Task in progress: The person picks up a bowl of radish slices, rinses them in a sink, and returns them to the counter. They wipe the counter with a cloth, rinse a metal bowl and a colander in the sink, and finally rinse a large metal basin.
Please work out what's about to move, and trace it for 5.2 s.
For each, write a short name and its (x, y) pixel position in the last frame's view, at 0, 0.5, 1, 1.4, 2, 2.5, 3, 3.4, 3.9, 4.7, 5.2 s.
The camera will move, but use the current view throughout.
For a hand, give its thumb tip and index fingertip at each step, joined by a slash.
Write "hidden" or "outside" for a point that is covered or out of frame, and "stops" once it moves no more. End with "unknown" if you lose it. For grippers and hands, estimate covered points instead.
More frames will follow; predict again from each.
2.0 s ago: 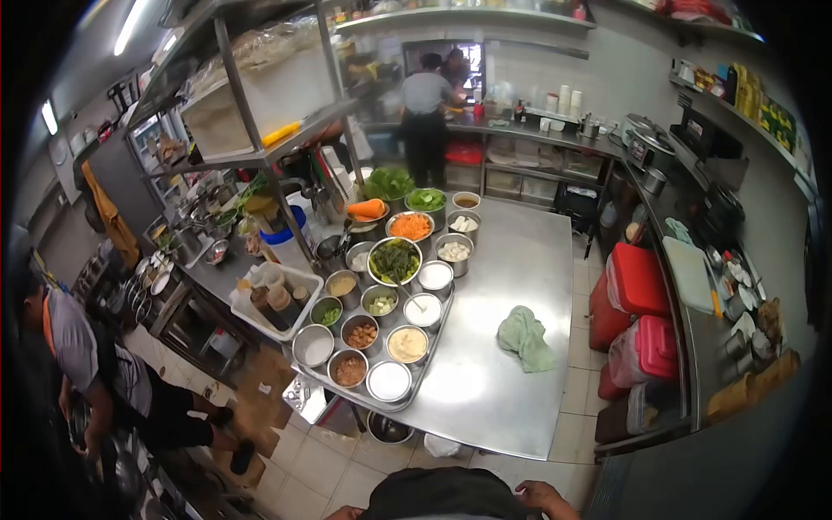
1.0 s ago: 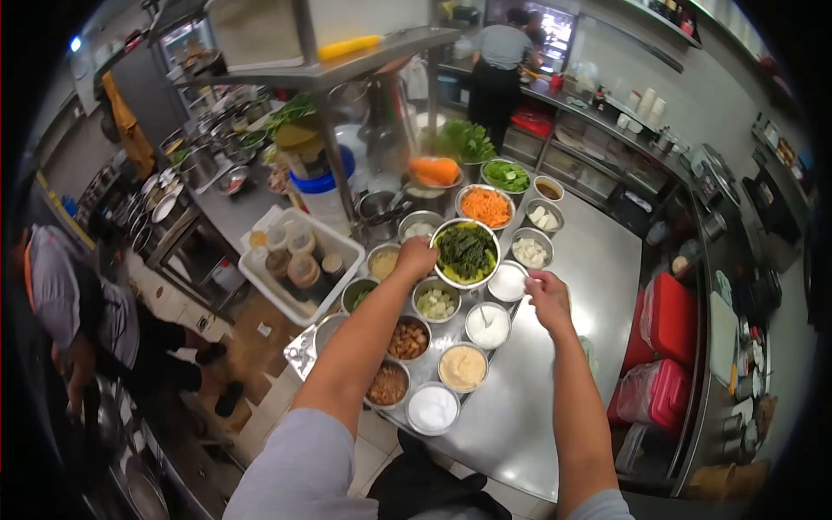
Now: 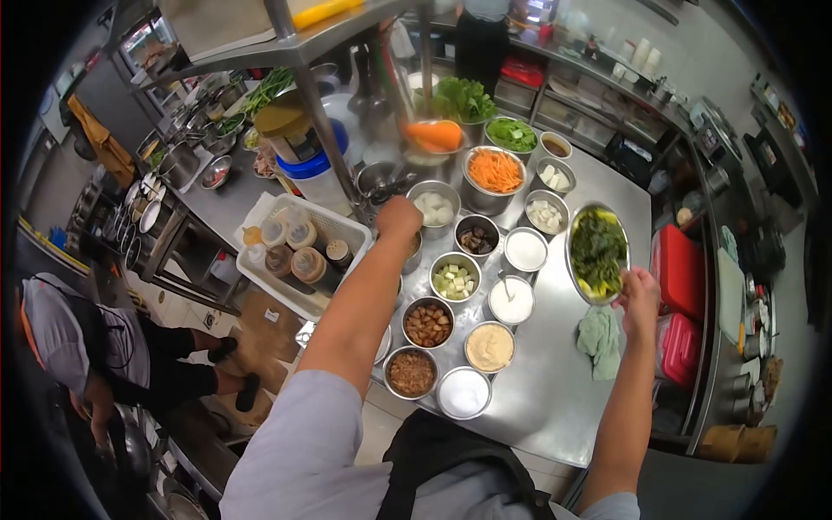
shallow metal dish of leafy greens: (598, 253) (610, 310) (555, 247) (480, 226) (557, 429) hidden hidden hidden hidden hidden hidden
small steel pot for radish slices: (433, 208) (445, 204) (445, 182) (329, 283) outside outside outside hidden hidden hidden hidden
left hand: (413, 208)/(406, 210) (429, 201)/(430, 206) (420, 188)/(424, 197) (302, 305)/(312, 314) outside outside unknown
right hand: (624, 266)/(622, 270) (637, 322)/(634, 321) (585, 258)/(583, 261) (504, 222)/(514, 223) outside outside outside unknown

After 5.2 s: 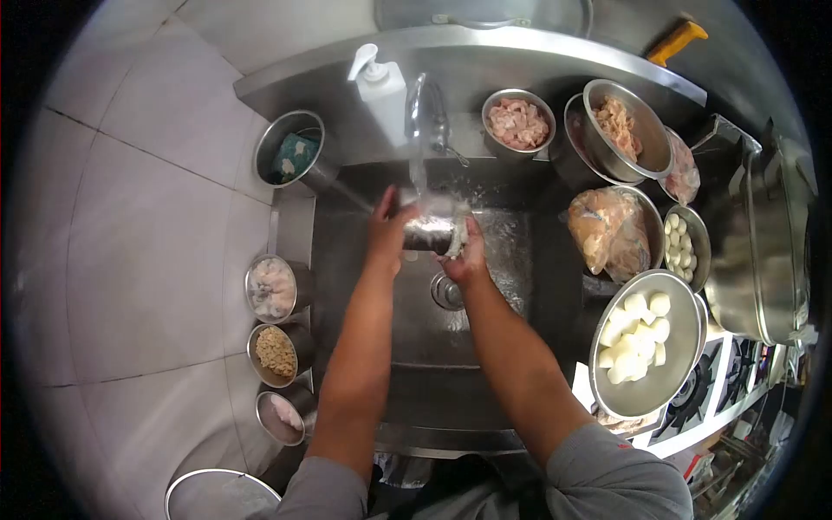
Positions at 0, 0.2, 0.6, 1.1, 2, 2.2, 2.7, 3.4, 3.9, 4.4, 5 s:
small steel pot for radish slices: (432, 225) (425, 244) (437, 271) (422, 253) (432, 293) (452, 310) (524, 348) (528, 330) (483, 328) (422, 341) (417, 315)
large metal bowl: (646, 343) (646, 343) (646, 343) (646, 343) (646, 343) (646, 343) (646, 347) (598, 285) (628, 284) (643, 349) (643, 349)
left hand: (410, 200)/(398, 185) (396, 223)/(415, 223) (409, 238)/(426, 246) (406, 253)/(405, 246) (438, 310)/(446, 286) (440, 305)/(422, 283) (509, 362)/(491, 334) (501, 338)/(494, 313) (447, 352)/(449, 326) (398, 342)/(400, 334) (401, 309)/(399, 306)
right hand: (471, 210)/(445, 211) (493, 219)/(472, 210) (416, 280)/(418, 273) (418, 288)/(417, 284) (456, 378)/(459, 358) (499, 434)/(504, 402) (639, 401)/(616, 401) (615, 375)/(605, 370) (638, 383)/(626, 373) (621, 430)/(598, 433) (485, 349)/(492, 348)

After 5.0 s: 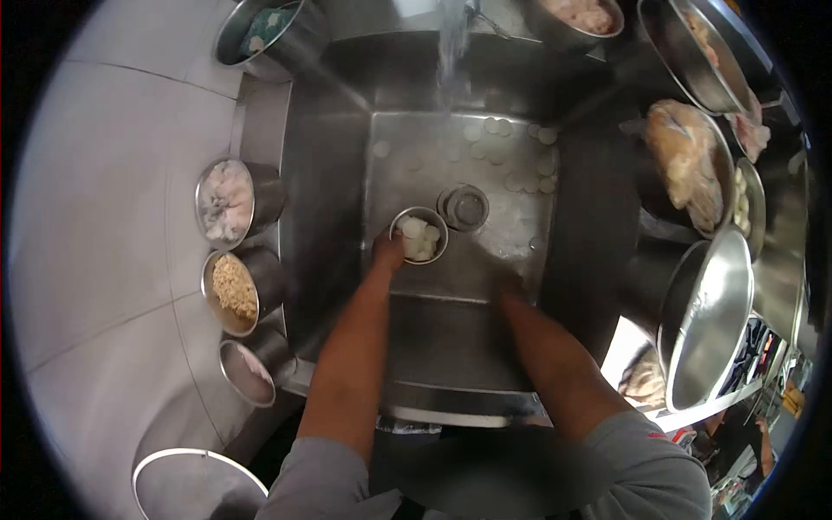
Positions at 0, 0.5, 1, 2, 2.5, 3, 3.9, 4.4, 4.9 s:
small steel pot for radish slices: (419, 235) (417, 226) (414, 234) (461, 210) stops
left hand: (399, 227)/(398, 223) (406, 213)/(395, 199) (393, 231)/(393, 220) (411, 167)/(396, 143) (419, 169)/(402, 146) (413, 179)/(416, 158) (403, 199)/(402, 183) (425, 216)/(422, 201) (455, 214)/(451, 188)
right hand: (496, 282)/(503, 281) (454, 250)/(462, 238) (468, 209)/(481, 203) (486, 188)/(507, 169) (490, 184)/(498, 170) (497, 200)/(508, 187) (507, 215)/(513, 198) (488, 238)/(492, 216) (479, 232)/(496, 213)

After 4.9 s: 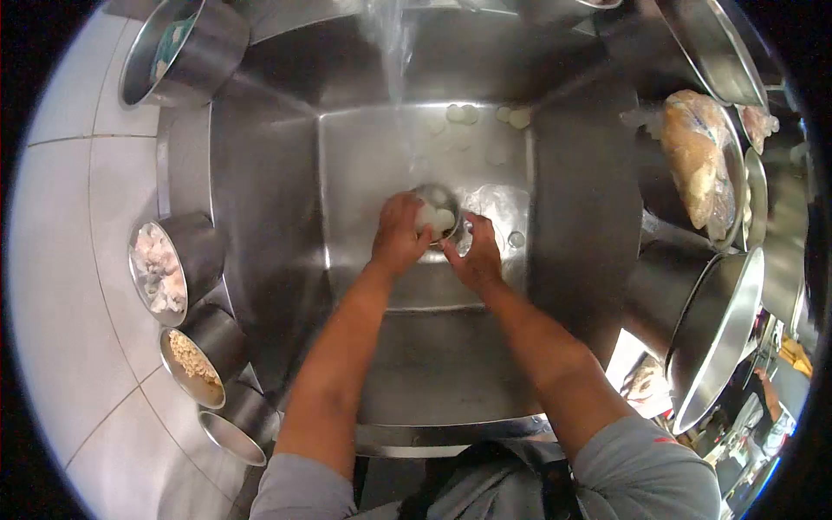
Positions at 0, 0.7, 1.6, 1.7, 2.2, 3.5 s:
left hand: (424, 224)/(416, 196) (430, 219)/(415, 186) (468, 224)/(440, 182) (464, 224)/(442, 182) (451, 223)/(411, 184) (446, 258)/(438, 202)
right hand: (454, 240)/(470, 217) (439, 249)/(453, 231) (501, 187)/(510, 171) (480, 169)/(492, 149) (439, 204)/(435, 183) (432, 70)/(430, 49)

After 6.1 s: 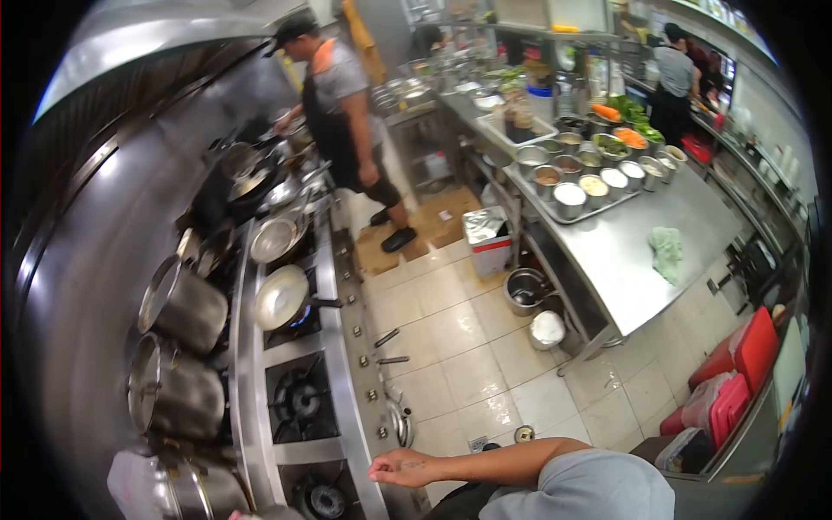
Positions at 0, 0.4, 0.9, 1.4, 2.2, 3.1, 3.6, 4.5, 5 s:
small steel pot for radish slices: hidden (433, 393) (471, 291) (473, 187) (556, 148) (592, 99) (589, 114) (591, 133) (592, 134)

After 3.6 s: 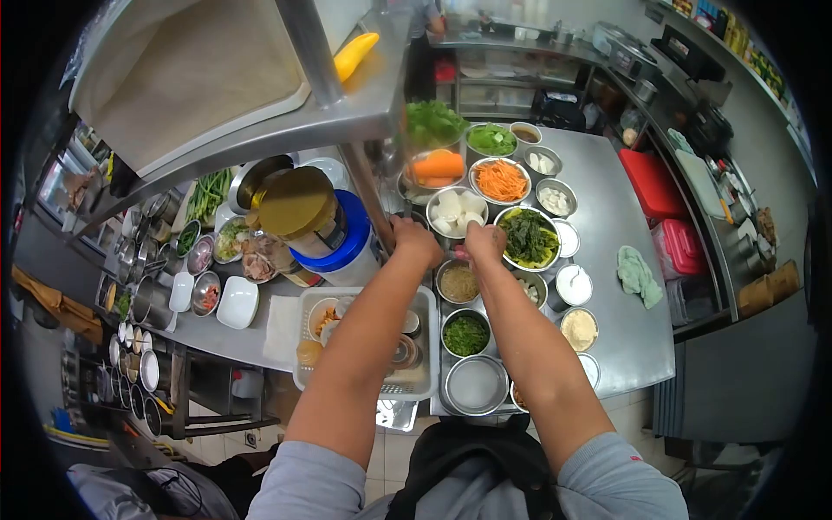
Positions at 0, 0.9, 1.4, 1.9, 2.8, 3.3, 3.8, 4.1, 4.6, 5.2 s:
small steel pot for radish slices: (458, 214) (466, 235) (469, 235) (469, 235) (469, 235) hidden hidden hidden hidden hidden
light green cloth: (638, 276) (638, 276) (638, 276) (638, 276) (657, 256) (726, 238) (666, 177) (642, 201) (641, 266) (629, 342)
small shallow metal bowl: hidden hidden hidden (721, 167) (721, 167) (721, 167) (721, 167) (713, 163) (714, 175) (715, 203)
left hand: (429, 248)/(418, 234) (420, 252)/(418, 235) (442, 252)/(441, 235) (716, 394)/(710, 388) (675, 258)/(668, 249) (700, 229)/(692, 222) (681, 168)/(673, 165) (661, 182)/(658, 190) unknown
right hand: (472, 222)/(467, 229) (477, 254)/(475, 253) (593, 296)/(580, 296) (682, 420)/(685, 415) (725, 301)/(722, 295) (720, 237)/(718, 233) (700, 165)/(698, 159) (707, 161)/(706, 159) unknown

